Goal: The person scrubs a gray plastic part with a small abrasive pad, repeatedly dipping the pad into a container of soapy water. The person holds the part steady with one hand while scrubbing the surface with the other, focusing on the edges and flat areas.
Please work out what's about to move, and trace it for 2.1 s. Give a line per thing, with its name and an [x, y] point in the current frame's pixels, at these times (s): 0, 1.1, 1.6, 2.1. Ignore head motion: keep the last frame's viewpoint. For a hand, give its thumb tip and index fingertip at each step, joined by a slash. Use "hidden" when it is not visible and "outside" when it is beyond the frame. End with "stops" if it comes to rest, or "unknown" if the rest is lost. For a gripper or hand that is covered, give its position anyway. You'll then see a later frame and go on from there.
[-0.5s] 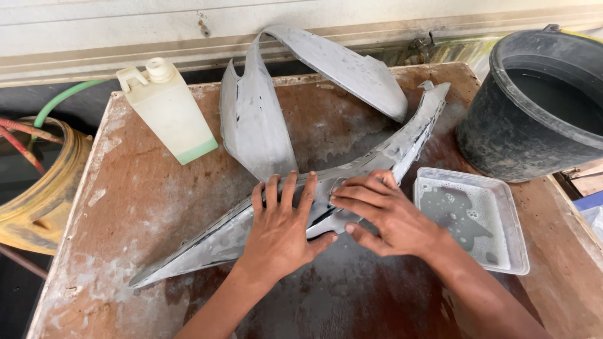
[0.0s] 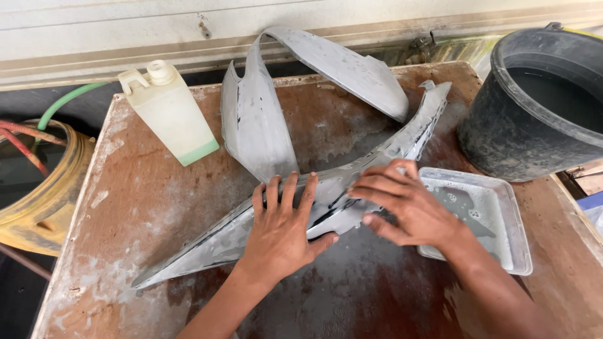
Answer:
small gray abrasive pad: [355, 186] [355, 187] [349, 194] [344, 197]
right hand: [364, 219]/[350, 196] [363, 222]/[348, 195] [356, 234]/[340, 204] [355, 235]/[335, 205]

